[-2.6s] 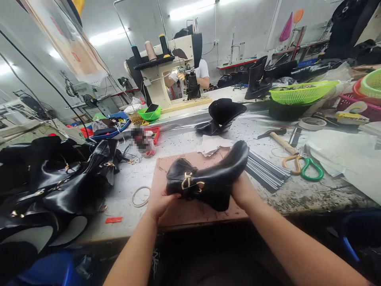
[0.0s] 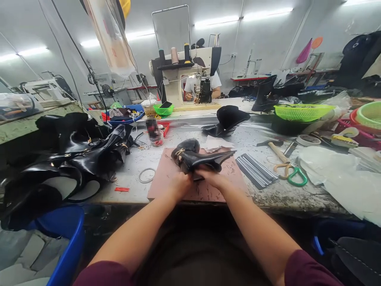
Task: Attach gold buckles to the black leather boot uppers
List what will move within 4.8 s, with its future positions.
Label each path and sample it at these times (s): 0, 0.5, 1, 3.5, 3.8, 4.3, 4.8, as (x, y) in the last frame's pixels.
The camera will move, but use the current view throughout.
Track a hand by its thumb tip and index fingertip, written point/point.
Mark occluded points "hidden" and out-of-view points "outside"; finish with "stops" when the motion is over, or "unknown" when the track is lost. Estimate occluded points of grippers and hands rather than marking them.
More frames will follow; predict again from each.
black leather boot upper with gold buckle: (198, 159) (197, 157) (198, 158) (204, 161) (199, 159) (200, 151) (191, 166)
left hand: (191, 178)/(194, 179) (190, 178)/(191, 182) (188, 180)/(189, 183) (194, 181)/(196, 175) (188, 177)/(178, 165) (185, 137)/(188, 136) (185, 139)/(189, 141)
right hand: (198, 168)/(194, 160) (196, 162)/(195, 151) unknown

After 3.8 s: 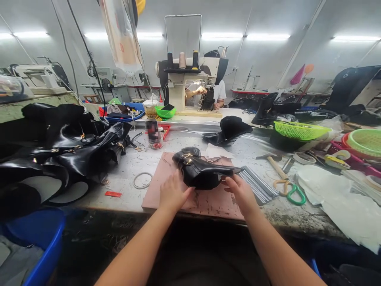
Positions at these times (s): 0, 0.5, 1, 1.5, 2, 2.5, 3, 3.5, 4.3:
black leather boot upper with gold buckle: (202, 170) (204, 161) (195, 177) (193, 171) (191, 167) (189, 167) (185, 168) (186, 168) (186, 165)
left hand: (189, 187)/(179, 174) (191, 145)/(193, 144) (191, 147)/(193, 149) (178, 192)/(178, 194) unknown
right hand: (224, 180)/(222, 175) (213, 175)/(213, 171) (203, 176)/(200, 173) (196, 180)/(194, 175) (194, 174)/(190, 171) (191, 187)/(187, 190) (198, 186)/(198, 188) (196, 189)/(196, 186) (197, 190)/(197, 184)

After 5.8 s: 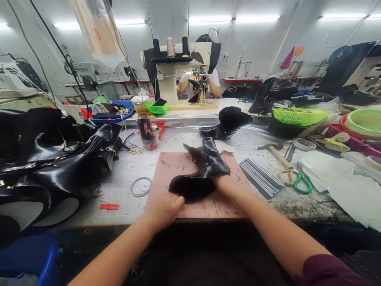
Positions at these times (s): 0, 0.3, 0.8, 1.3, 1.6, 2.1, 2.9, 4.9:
black leather boot upper with gold buckle: (204, 169) (206, 165) (207, 175) (195, 183) (202, 188) (207, 182) (202, 175) (168, 174)
left hand: (176, 205)/(179, 207) (200, 195)/(201, 188) (193, 237)/(202, 215) (179, 191)/(177, 177) (184, 196)/(187, 184) (196, 205)/(196, 190) (170, 185)/(178, 179) (175, 199)/(180, 192)
right hand: (208, 174)/(202, 170) (215, 187)/(201, 186) (228, 208)/(212, 206) (208, 181)/(199, 184) (206, 154)/(200, 158) (204, 175)/(203, 165) (224, 178)/(214, 180) (173, 205)/(165, 193)

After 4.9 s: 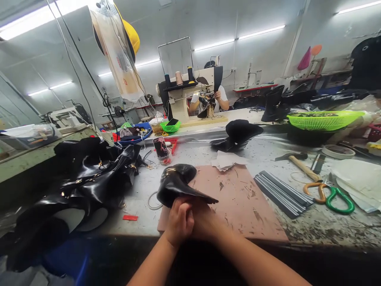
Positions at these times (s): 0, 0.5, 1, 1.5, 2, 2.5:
black leather boot upper with gold buckle: (180, 187) (173, 182) (209, 191) (208, 187) (212, 184) (211, 187)
left hand: (186, 211)/(191, 204) (184, 200)/(188, 193) (207, 217)/(213, 201) (203, 219)/(208, 199) (209, 218)/(212, 199) (219, 249)/(217, 206)
right hand: (186, 217)/(178, 205) (198, 179)/(197, 166) (245, 199)/(246, 202) (227, 207)/(212, 197) (229, 218)/(212, 203) (238, 230)/(220, 227)

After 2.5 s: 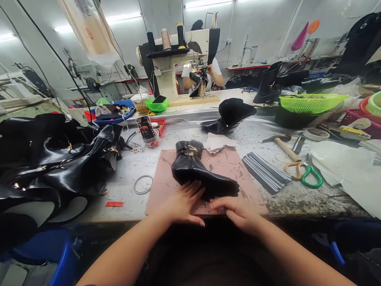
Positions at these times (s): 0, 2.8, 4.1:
black leather boot upper with gold buckle: (199, 171) (192, 207) (193, 207)
right hand: (224, 210)/(207, 208) (200, 173)/(194, 154) (211, 195)/(204, 193)

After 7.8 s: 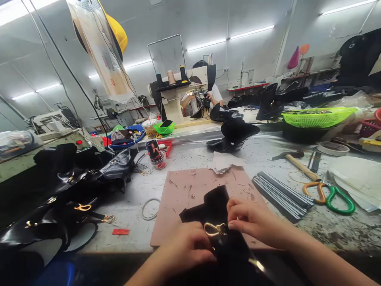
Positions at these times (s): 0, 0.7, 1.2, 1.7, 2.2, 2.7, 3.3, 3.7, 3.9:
black leather boot upper with buckle straps: (223, 234) (222, 250) (224, 258) (225, 258) (231, 264) (226, 268) (216, 255) stops
left hand: (212, 259)/(211, 256) outside/(240, 277) (219, 252)/(220, 252) (232, 267)/(228, 242) (232, 265)/(231, 251) (237, 268)/(233, 256) (226, 271)/(225, 254) (213, 257)/(218, 249) (214, 266)/(220, 252)
right hand: (229, 223)/(234, 230) (230, 232)/(227, 235) (234, 239)/(236, 244) (231, 241)/(231, 244) (256, 239)/(259, 241) (211, 231)/(211, 232) (224, 261)/(226, 265) (224, 256)/(222, 258) (227, 252)/(219, 251)

